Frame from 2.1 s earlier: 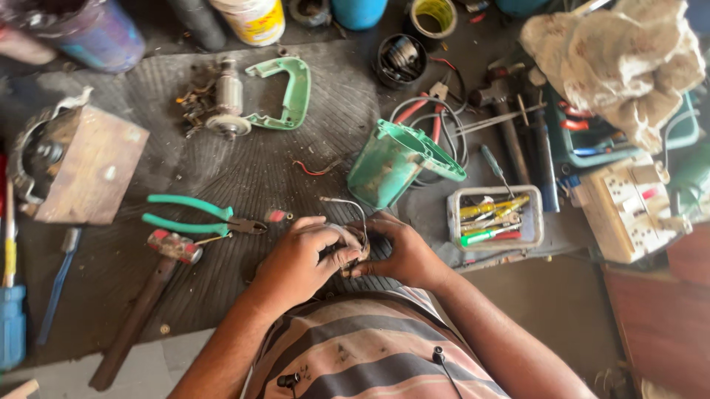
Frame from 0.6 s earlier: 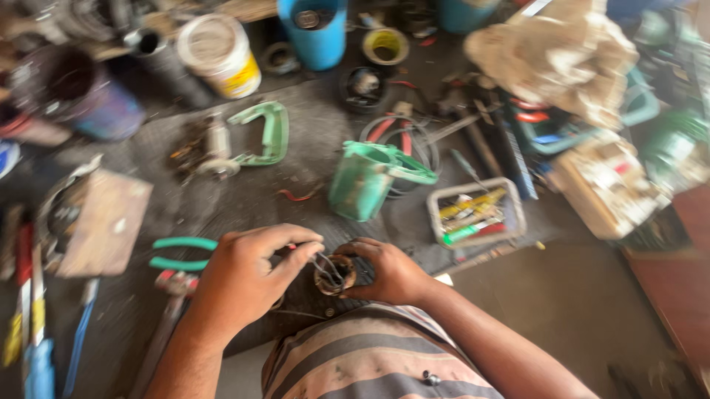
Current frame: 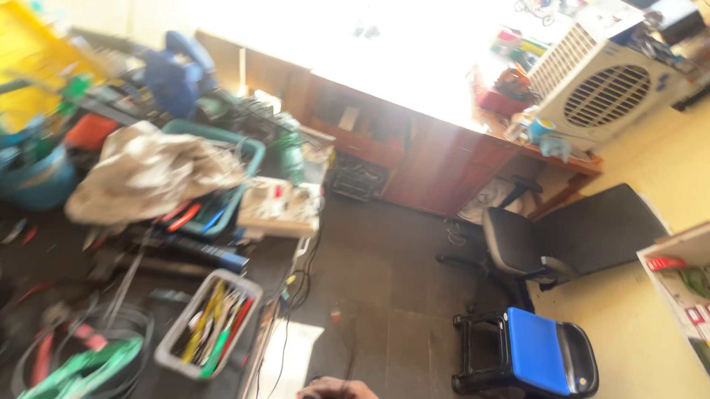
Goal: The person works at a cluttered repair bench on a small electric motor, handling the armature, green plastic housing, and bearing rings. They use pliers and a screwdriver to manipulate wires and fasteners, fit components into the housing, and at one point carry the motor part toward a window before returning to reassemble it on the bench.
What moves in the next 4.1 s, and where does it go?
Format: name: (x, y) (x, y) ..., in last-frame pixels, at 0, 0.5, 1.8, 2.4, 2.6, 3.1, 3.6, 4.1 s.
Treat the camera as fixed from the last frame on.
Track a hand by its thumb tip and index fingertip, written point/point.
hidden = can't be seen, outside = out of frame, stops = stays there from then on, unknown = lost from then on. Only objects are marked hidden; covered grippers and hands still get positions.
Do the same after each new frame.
metal motor stator with wire leads: (331, 368) (409, 312) (388, 121) (351, 91) (333, 89) (316, 79) (311, 71) (339, 69)
left hand: outside/(295, 368) (399, 316)/(399, 299) (383, 128)/(383, 129) (340, 107)/(345, 110) (326, 98)/(332, 102) (308, 80)/(317, 87) (300, 77)/(309, 86) (323, 61)/(333, 75)
right hand: outside/(296, 392) (418, 316)/(407, 296) (396, 114)/(393, 112) (356, 65)/(355, 72) (335, 70)/(339, 78) (315, 70)/(319, 75) (310, 52)/(316, 64) (343, 58)/(347, 77)

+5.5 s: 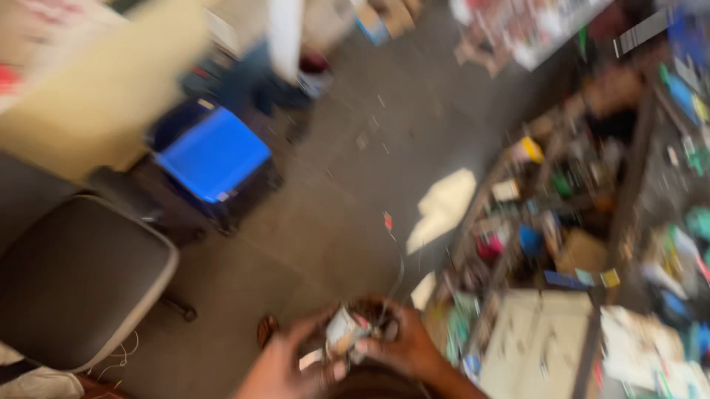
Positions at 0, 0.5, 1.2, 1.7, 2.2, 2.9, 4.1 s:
metal motor stator with wire leads: (348, 330) (452, 243) (540, 151) (622, 164) (638, 159) outside (709, 177)
green plastic motor housing with handle: hidden outside outside outside outside (696, 208) (691, 202)
left hand: (341, 362)/(330, 299) (472, 217)/(470, 216) (541, 147)/(545, 156) (632, 160)/(628, 173) (642, 153)/(640, 169) outside (689, 161)/outside
right hand: (360, 343)/(355, 301) (442, 260)/(471, 235) (537, 163)/(571, 173) (607, 166)/(638, 196) (709, 237)/outside (695, 209)/outside (705, 215)/outside

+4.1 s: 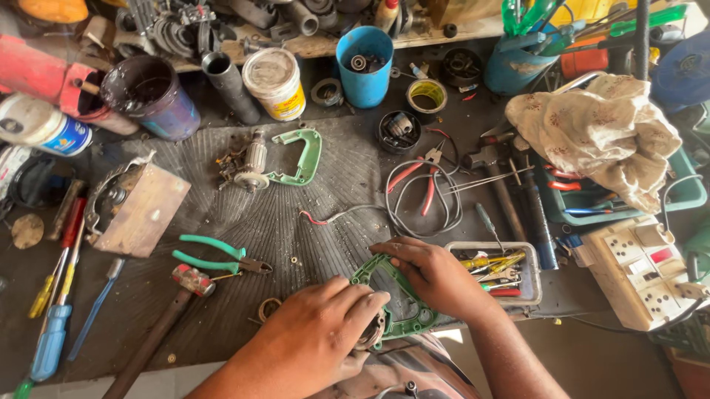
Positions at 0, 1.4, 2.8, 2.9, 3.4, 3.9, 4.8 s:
metal motor stator with wire leads: (368, 326) (372, 325) (361, 312) (360, 309) (363, 309) (359, 319) (364, 322)
green plastic motor housing with handle: (394, 299) (390, 292) (389, 279) (386, 280) (375, 278) (379, 281) (379, 282)
left hand: (357, 367)/(379, 295) (356, 350)/(382, 294) (351, 353)/(370, 279) (346, 347)/(359, 274) (350, 346)/(347, 269) (357, 361)/(350, 259) (349, 359)/(361, 277)
right hand: (393, 266)/(372, 247) (375, 288)/(365, 242) (396, 332)/(363, 249) (396, 337)/(367, 275) (373, 347)/(363, 268) (360, 346)/(345, 286) (375, 350)/(362, 290)

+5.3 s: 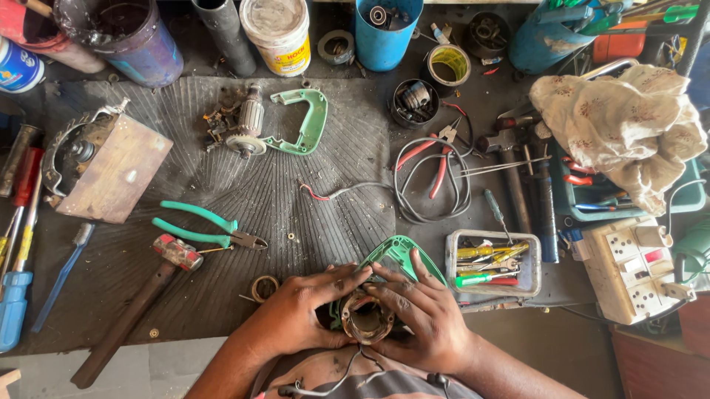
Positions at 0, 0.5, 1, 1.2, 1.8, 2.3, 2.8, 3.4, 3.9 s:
green plastic motor housing with handle: (388, 275) (388, 273) (383, 270) (383, 266) (385, 275) (372, 283) (369, 281) (366, 278) (383, 292)
left hand: (349, 345)/(369, 264) (351, 342)/(364, 264) (351, 345)/(364, 265) (352, 347)/(359, 265) (359, 325)/(353, 259) (349, 338)/(339, 284) (319, 341)/(333, 291) (341, 334)/(340, 283) (317, 297)/(313, 261)
right hand: (368, 342)/(372, 287) (368, 340)/(378, 287) (376, 338)/(371, 281) (373, 335)/(368, 275) (391, 331)/(401, 217) (381, 330)/(388, 223) (380, 327)/(392, 225) (382, 317)/(386, 219) (422, 268)/(411, 271)

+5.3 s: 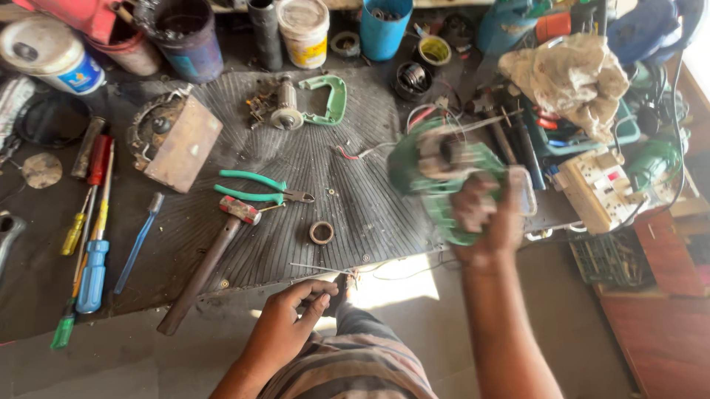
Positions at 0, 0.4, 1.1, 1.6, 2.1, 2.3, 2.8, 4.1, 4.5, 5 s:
metal motor stator with wire leads: (444, 153) (401, 188) (524, 154) (400, 188) (400, 196) (391, 196) (386, 219) (396, 183) (408, 206) (408, 206)
green plastic motor housing with handle: (444, 177) (413, 205) (480, 151) (412, 203) (413, 210) (404, 210) (401, 224) (402, 170) (417, 186) (417, 186)
thin straight metal rod: (322, 268) (322, 268) (309, 241) (300, 221) (289, 219) stops
long brass screw: (271, 207) (271, 207) (271, 207) (271, 207) (271, 207) (271, 207) (271, 207) hidden hidden (345, 171)
left hand: (328, 299)/(333, 288) (335, 295)/(338, 282) (324, 280)/(325, 260) (309, 266)/(299, 236) (307, 266)/(304, 244) (307, 264)/(305, 241) (374, 259)/(349, 197) (262, 224)/(260, 208) (274, 209)/(269, 203) (346, 186)/(336, 181)
right hand: (512, 174)/(490, 189) (462, 194)/(437, 208) (543, 182)/(519, 189) (466, 184)/(444, 204) (478, 194)/(453, 209) (456, 192)/(431, 211) (451, 203)/(424, 220) (403, 208)/(400, 159) (438, 195)/(435, 163) (450, 212)/(452, 188)

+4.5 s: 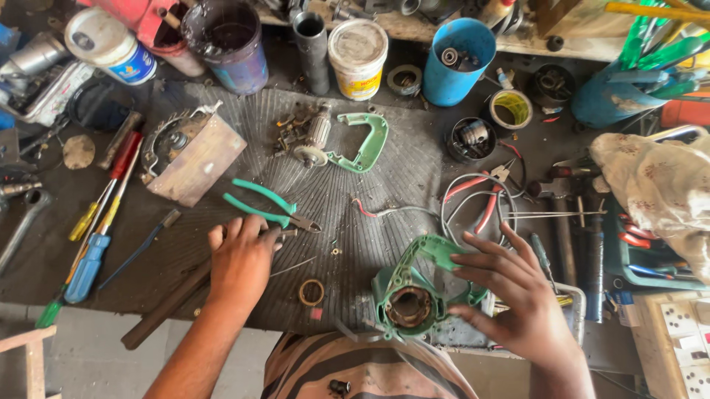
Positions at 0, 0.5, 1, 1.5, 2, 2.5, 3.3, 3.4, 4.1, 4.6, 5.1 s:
metal motor stator with wire leads: (409, 306) (409, 306) (409, 306) (409, 306) (409, 306) (413, 310) (409, 296) (409, 296) (405, 278) (406, 272) (405, 269)
green plastic motor housing with handle: (424, 288) (424, 288) (424, 288) (424, 288) (424, 288) (432, 289) (424, 277) (424, 277) (422, 259) (421, 251) (420, 248)
long brass screw: hidden (345, 252) (423, 344) (351, 286) (388, 313) hidden hidden hidden hidden hidden hidden
left hand: (277, 248)/(275, 239) (343, 267)/(333, 258) (411, 332)/(407, 309) (348, 294)/(339, 274) (382, 333)/(388, 319) (395, 332)/(393, 315) (324, 274)/(320, 259) (273, 274)/(260, 263) (261, 265)/(248, 255) (103, 242)/(85, 232) (86, 208)/(80, 202)
right hand: (449, 314)/(456, 275) (453, 347)/(465, 319) (448, 354)/(453, 340) (444, 324)/(458, 319) (435, 319)/(452, 318) (437, 327)/(450, 323) (425, 328)/(443, 309) (418, 340)/(438, 305) (399, 307)/(431, 259) (400, 303)/(427, 248) (400, 299)/(425, 245)

